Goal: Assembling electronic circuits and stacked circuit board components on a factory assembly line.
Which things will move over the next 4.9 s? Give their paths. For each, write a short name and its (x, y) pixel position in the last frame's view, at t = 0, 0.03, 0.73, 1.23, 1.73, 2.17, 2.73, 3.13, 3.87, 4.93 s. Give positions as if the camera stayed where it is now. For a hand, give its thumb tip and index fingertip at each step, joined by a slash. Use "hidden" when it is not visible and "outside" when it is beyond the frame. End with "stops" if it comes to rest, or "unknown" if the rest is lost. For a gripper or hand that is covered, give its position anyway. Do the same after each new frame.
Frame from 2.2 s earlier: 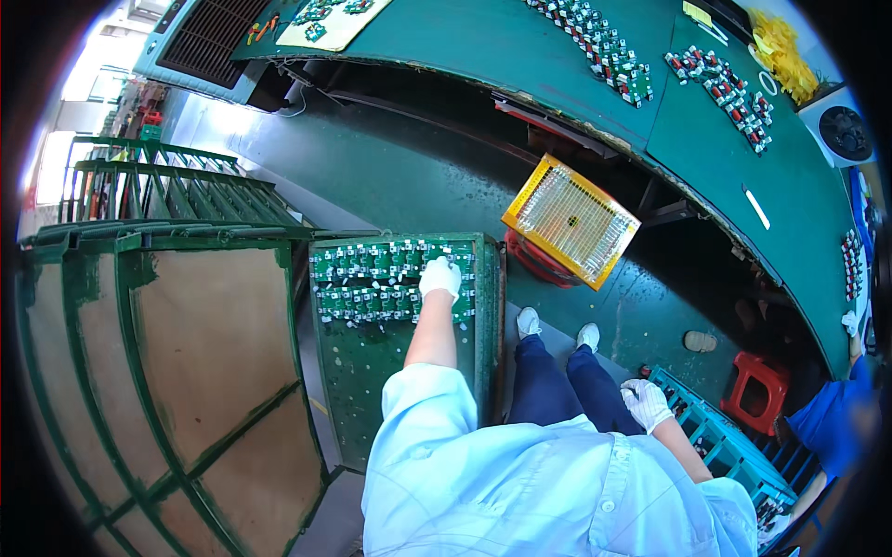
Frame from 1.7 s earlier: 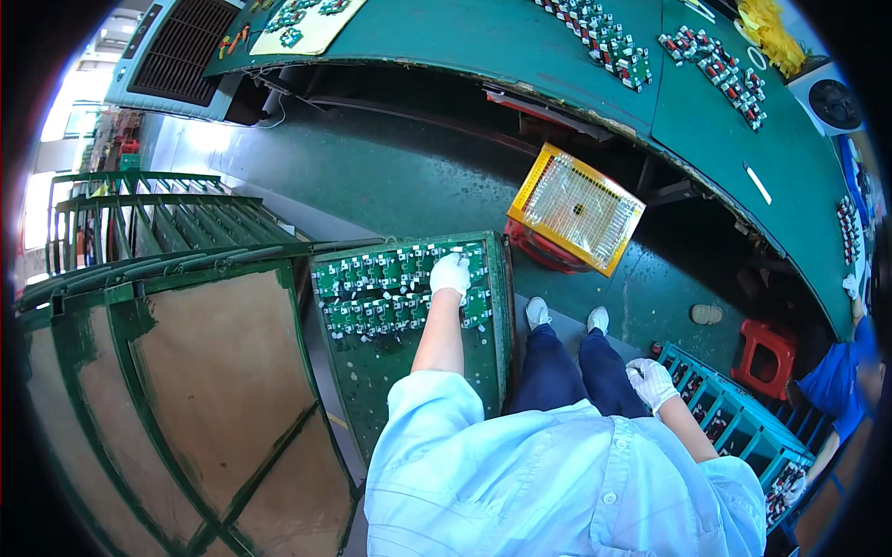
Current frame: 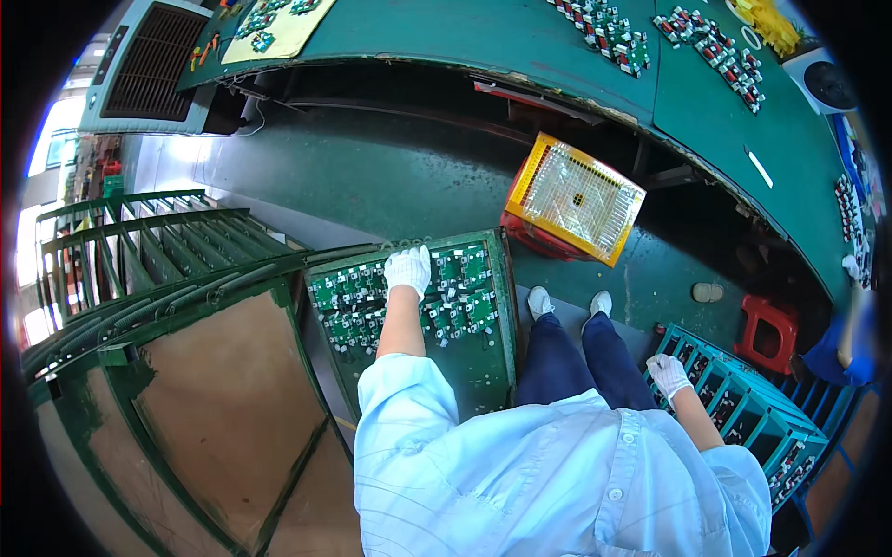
long stack of circuit boards: (849, 209) (849, 209) (849, 209) (849, 209) (849, 209) (849, 209) (849, 209) (849, 209) (849, 209) (832, 202)
left hand: (423, 249)/(414, 257) (423, 250)/(414, 256) (445, 254)/(438, 236) (520, 293)/(519, 276) (540, 303)/(529, 301) (550, 325)/(541, 318) (581, 322)/(569, 329) (568, 218)/(557, 230) (772, 193)/(762, 189) (812, 191)/(804, 178)
right hand: (650, 362)/(648, 364) (650, 362)/(648, 363) (654, 356)/(652, 360) (648, 338)/(645, 339) (678, 335)/(677, 337) (692, 316)/(690, 316) (706, 316)/(707, 315) (714, 271)/(708, 277) (776, 236)/(770, 233) (826, 220)/(826, 223)

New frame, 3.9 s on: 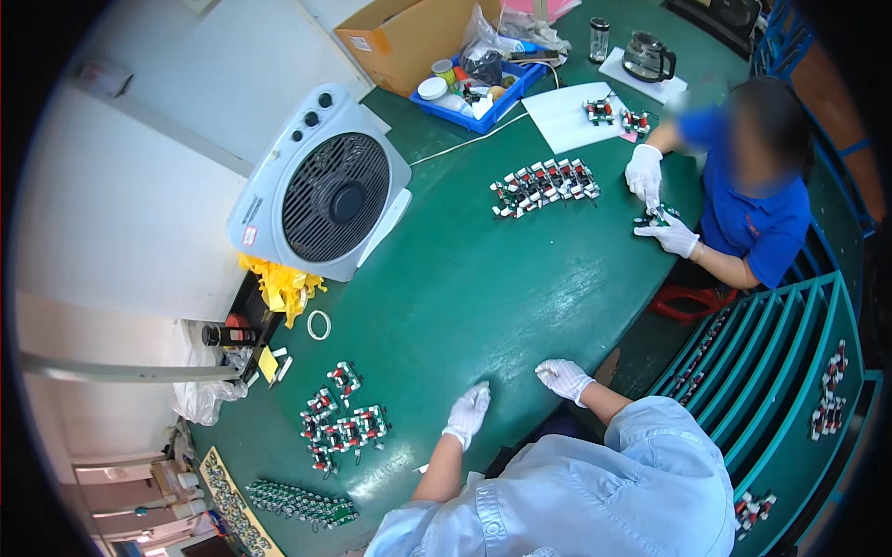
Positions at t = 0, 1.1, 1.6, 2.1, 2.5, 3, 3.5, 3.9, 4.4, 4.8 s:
long stack of circuit boards: (544, 187) (533, 211) (421, 406) outside outside outside outside outside outside outside
left hand: (482, 389)/(481, 383) (516, 237)/(500, 234) (441, 441)/(410, 436) outside outside outside outside outside outside outside
right hand: (540, 375)/(538, 373) (562, 205)/(570, 188) (461, 364)/(448, 329) outside/(410, 556) outside outside outside outside stops

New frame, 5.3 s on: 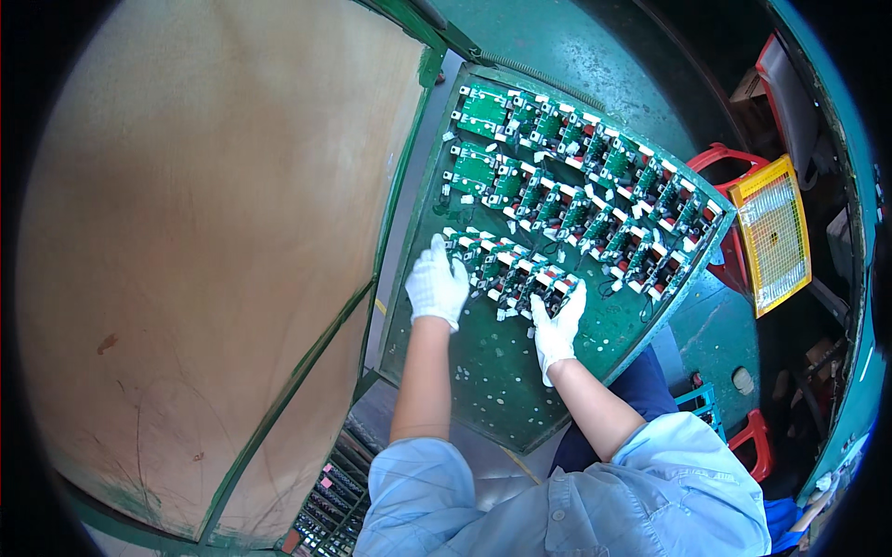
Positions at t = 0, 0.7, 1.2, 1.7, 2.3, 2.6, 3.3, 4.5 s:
long stack of circuit boards: (511, 273) (506, 269) (502, 270) (498, 266) (502, 259) (504, 257) (549, 270) (549, 270)
left hand: (455, 261)/(434, 238) (441, 238)/(454, 252) (484, 239)/(478, 239) (424, 249)/(436, 249) (443, 233)/(433, 231) (450, 243)/(434, 234) (491, 359)/(490, 351) unknown

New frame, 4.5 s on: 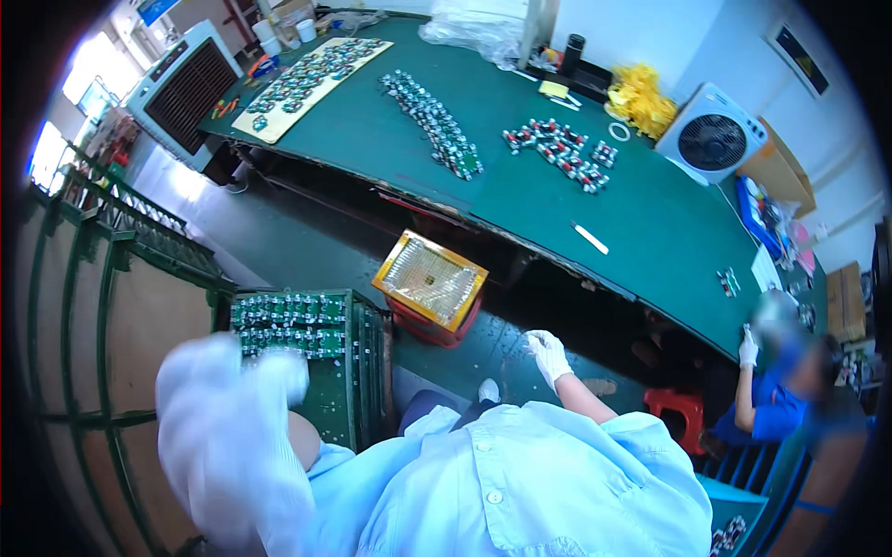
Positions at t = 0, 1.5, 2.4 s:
small stack of circuit boards: (466, 163) (467, 168) (420, 222)
left hand: (287, 465)/(256, 376) (447, 170)/(444, 172) (420, 248)/(405, 240)
right hand: (528, 338)/(525, 335) (474, 181)/(477, 201) (443, 238)/(442, 230)

